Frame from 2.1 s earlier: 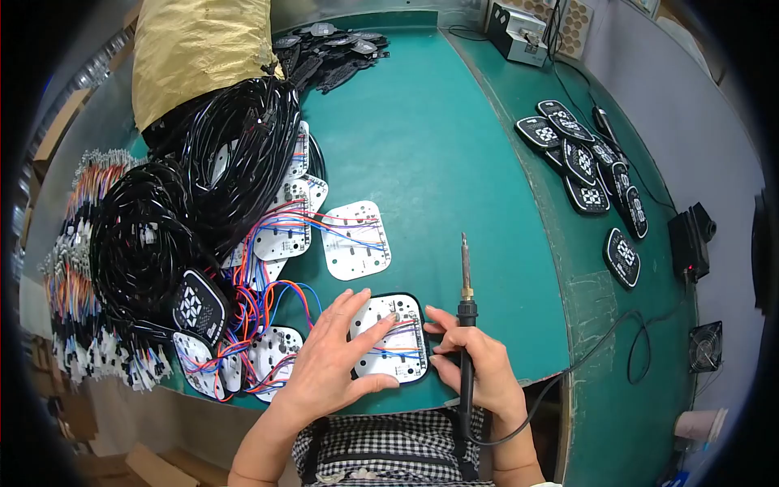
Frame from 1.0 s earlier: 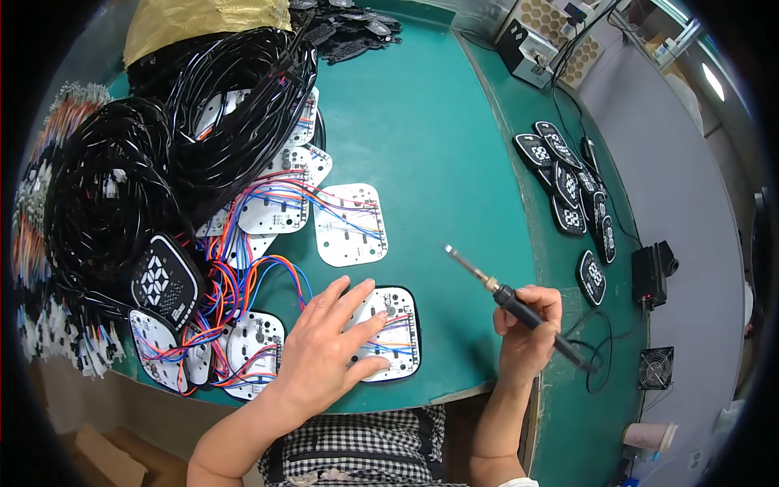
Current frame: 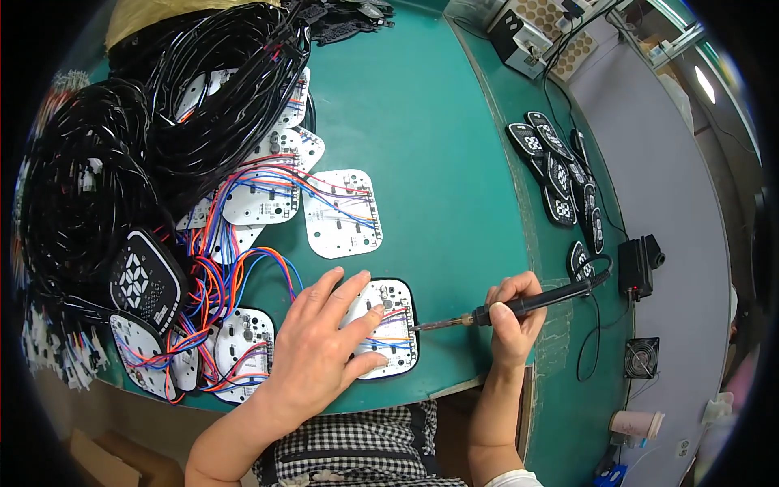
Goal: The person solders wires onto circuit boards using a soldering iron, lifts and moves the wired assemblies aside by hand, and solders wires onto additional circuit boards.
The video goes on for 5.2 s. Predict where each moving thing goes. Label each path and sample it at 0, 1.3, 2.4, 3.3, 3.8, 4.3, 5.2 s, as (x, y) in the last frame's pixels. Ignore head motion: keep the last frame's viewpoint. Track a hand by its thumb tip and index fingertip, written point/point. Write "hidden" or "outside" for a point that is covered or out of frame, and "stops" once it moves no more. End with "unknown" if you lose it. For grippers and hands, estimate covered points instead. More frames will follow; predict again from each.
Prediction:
soldering iron with black handle: (511, 309) (511, 304) (482, 236) (470, 234) (470, 233) (470, 233) (495, 336)
right hand: (493, 306)/(504, 298) (490, 301)/(500, 293) (460, 232)/(471, 234) (445, 231)/(457, 232) unknown

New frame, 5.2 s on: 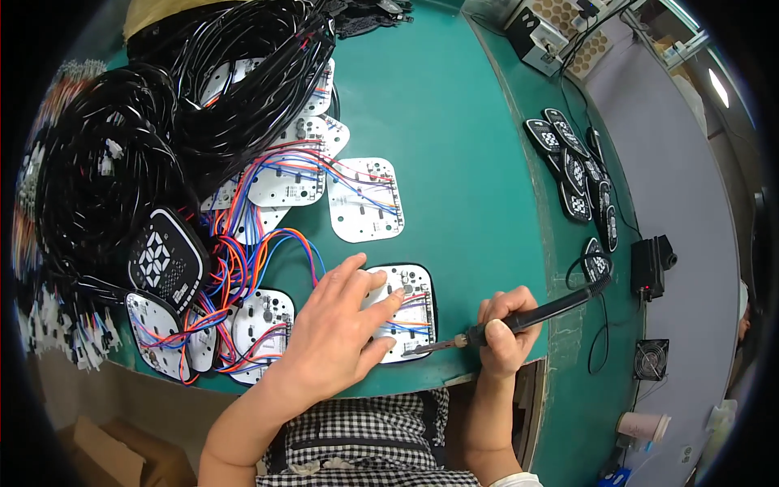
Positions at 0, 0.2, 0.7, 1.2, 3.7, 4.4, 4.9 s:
soldering iron with black handle: (511, 324) (508, 326) (509, 327) (508, 327) (502, 305) (516, 310) (521, 306)
left hand: (383, 342)/(402, 297) (384, 343)/(402, 297) (383, 343)/(402, 297) (383, 343)/(402, 297) (386, 342)/(402, 294) (385, 344)/(401, 297) (385, 345)/(368, 304)
right hand: (491, 321)/(501, 316) (482, 326)/(495, 321) (479, 328)/(493, 323) (478, 329)/(493, 324) (476, 299)/(491, 294) (505, 299)/(513, 297) (524, 294)/(528, 296)

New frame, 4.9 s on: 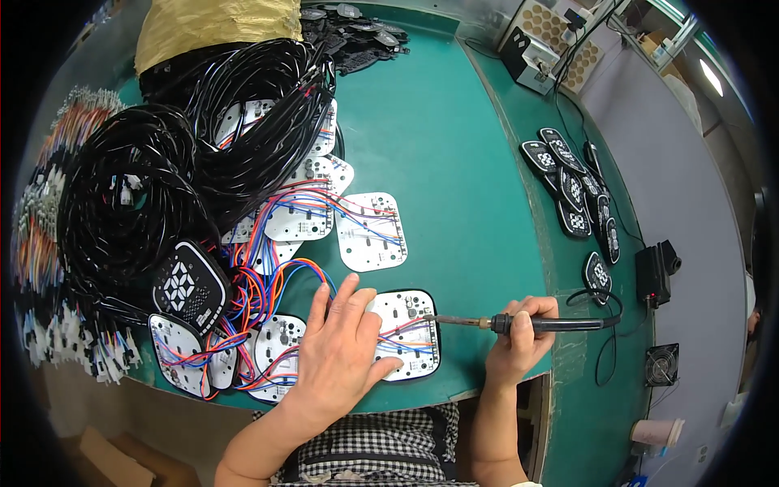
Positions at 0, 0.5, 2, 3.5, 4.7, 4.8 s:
soldering iron with black handle: (519, 324) (500, 302) (461, 300) (478, 297) (611, 263) (605, 265)
wired white circuit board in black housing: (400, 335) (400, 336) (409, 337) (405, 334) (414, 316) (419, 315)
black plastic display housing: (598, 278) (598, 278) (598, 278) (598, 278) (593, 274) (569, 285)
left hand: (393, 364)/(376, 327) (392, 369)/(365, 360) (380, 388)/(376, 357) (378, 385)/(373, 353) (401, 366)/(404, 344) (410, 369)/(408, 336)
right hand: (520, 312)/(526, 314) (486, 292)/(498, 291) (441, 301)/(456, 293) (466, 294)/(481, 287) (612, 258)/(613, 253) (600, 259)/(603, 251)

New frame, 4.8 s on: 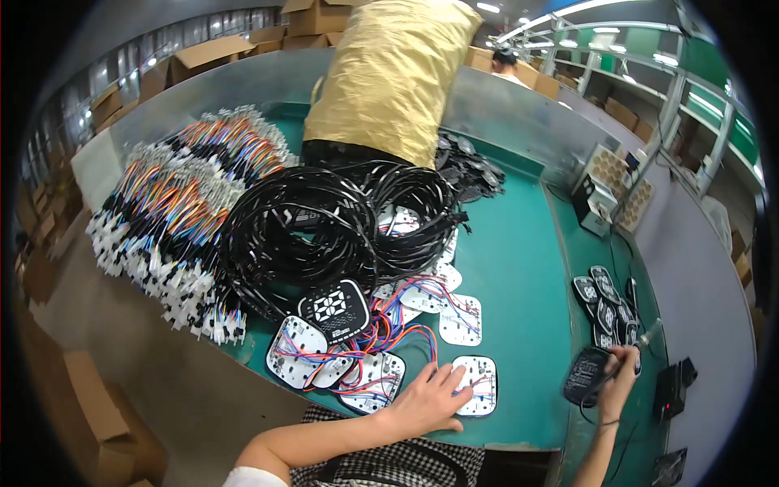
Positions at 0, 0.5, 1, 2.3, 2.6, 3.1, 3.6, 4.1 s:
soldering iron with black handle: (618, 365) (567, 385) (548, 407) (505, 414) (502, 416) (508, 415) stops
wired white circuit board in black housing: (473, 386) (478, 371) (465, 371) (351, 316) stops
wired white circuit board: (460, 320) (460, 320) (460, 320) (466, 373) (458, 384) stops
black plastic display housing: (587, 376) (534, 381) (513, 384) (480, 392) (481, 381) (486, 389) stops
left hand: (458, 420)/(466, 392) (453, 397)/(454, 391) (444, 392)/(457, 378) (454, 364)/(475, 356) (452, 387)/(467, 373) (451, 385)/(468, 375) (454, 381)/(467, 373) (455, 391)/(468, 378)
right hand: (615, 361)/(617, 354) (560, 386)/(568, 377) (530, 413)/(538, 406) (469, 420)/(494, 410) stops

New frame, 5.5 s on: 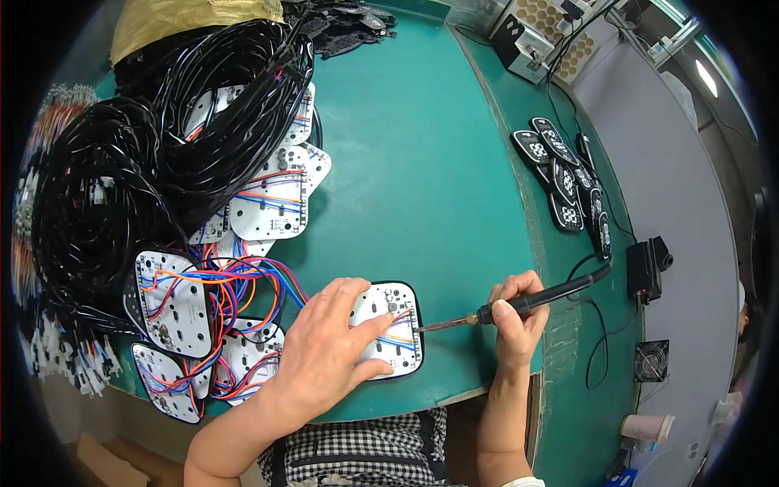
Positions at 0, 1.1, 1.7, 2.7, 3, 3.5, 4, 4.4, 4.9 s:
soldering iron with black handle: (511, 307) (510, 308) (507, 307) (478, 238) (474, 239) (474, 241) (473, 242) (474, 242) (509, 321)
right hand: (495, 303)/(506, 296) (490, 307)/(504, 299) (487, 306)/(500, 299) (454, 240)/(464, 238) (450, 242)/(460, 238) (450, 244)/(460, 238) (447, 247)/(459, 239) (447, 244)/(461, 238) (503, 310)/(513, 307)

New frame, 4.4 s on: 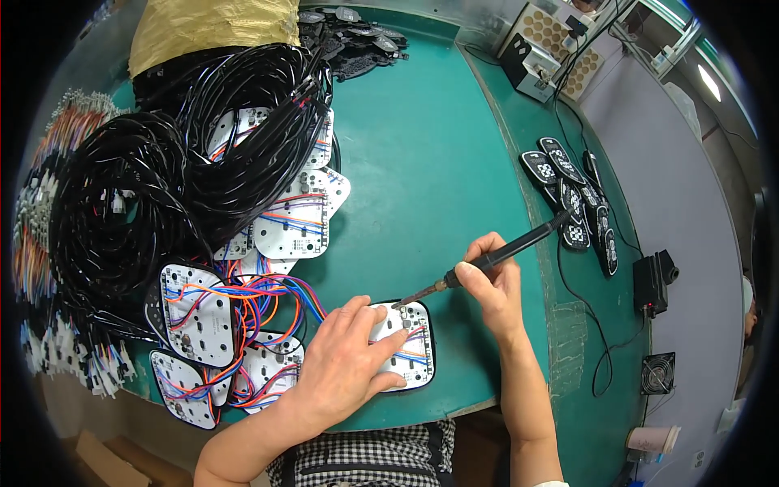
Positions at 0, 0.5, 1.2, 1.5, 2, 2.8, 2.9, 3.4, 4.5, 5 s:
soldering iron with black handle: (483, 263) (515, 337) (496, 363) (496, 361) (495, 364) (512, 357) (512, 354) (513, 350) (488, 342) (488, 342)
left hand: (397, 382)/(404, 335) (394, 383)/(406, 337) (381, 378)/(403, 334) (381, 378)/(404, 334) unknown
right hand: (458, 266)/(471, 260) (509, 327)/(519, 324) (475, 364)/(493, 355) (474, 364)/(492, 355) (473, 364)/(491, 355) (516, 350)/(521, 342) (516, 348)/(522, 341) (513, 342)/(519, 339) (479, 335)/(491, 331) (478, 336)/(490, 331)

